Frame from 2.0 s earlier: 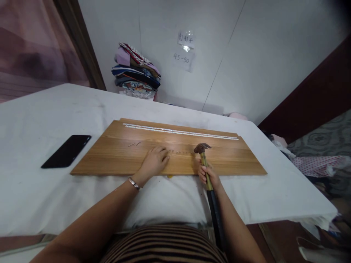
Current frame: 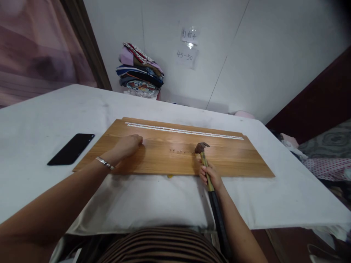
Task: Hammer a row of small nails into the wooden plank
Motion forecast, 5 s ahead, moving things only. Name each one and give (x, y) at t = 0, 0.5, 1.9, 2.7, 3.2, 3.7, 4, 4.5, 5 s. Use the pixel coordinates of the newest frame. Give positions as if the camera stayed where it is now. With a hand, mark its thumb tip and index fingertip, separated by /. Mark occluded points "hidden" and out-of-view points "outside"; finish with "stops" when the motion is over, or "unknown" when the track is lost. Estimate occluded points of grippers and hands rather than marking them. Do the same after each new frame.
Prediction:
left hand: (138, 142)/(140, 144) (137, 145)/(140, 147) (138, 148)/(140, 144) (195, 149)/(197, 151) (197, 150)/(198, 151) (200, 150)/(200, 153) (194, 152)/(195, 153) (181, 167)/(179, 169) (182, 166)/(179, 169)
right hand: (202, 166)/(199, 161) (202, 166)/(200, 162) (208, 166)/(205, 159) (212, 164)/(210, 159) (213, 164)/(210, 159) (212, 165)/(209, 160) (211, 166)/(209, 161) (208, 166)/(205, 160) (208, 166)/(206, 160)

